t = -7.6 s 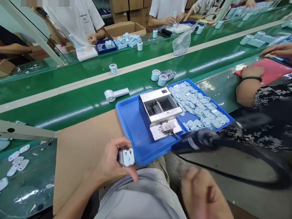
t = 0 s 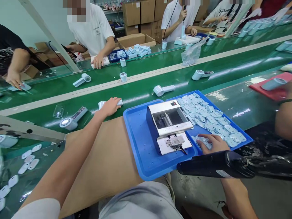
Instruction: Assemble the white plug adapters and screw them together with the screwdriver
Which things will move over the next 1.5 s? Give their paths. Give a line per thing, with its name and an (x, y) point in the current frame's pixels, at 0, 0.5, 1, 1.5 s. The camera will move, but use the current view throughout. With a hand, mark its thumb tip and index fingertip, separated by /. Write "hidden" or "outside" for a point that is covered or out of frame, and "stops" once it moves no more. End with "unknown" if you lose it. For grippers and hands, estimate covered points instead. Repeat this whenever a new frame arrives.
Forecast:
pale blue handheld device body: (109, 104) (120, 108) stops
pale blue handheld device body: (73, 120) (93, 135) (126, 160) (148, 186)
small pale blue end cap: (203, 142) (208, 142) outside (155, 188)
right hand: (196, 139)/(199, 135) (210, 139)/(206, 137) outside (153, 186)/(164, 186)

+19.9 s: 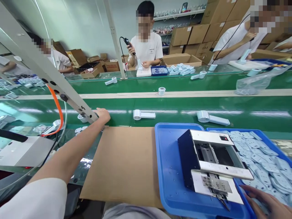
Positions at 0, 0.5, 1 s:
pale blue handheld device body: (88, 117) (108, 105) hidden
left hand: (114, 110)/(109, 106) (122, 100)/(114, 102) unknown

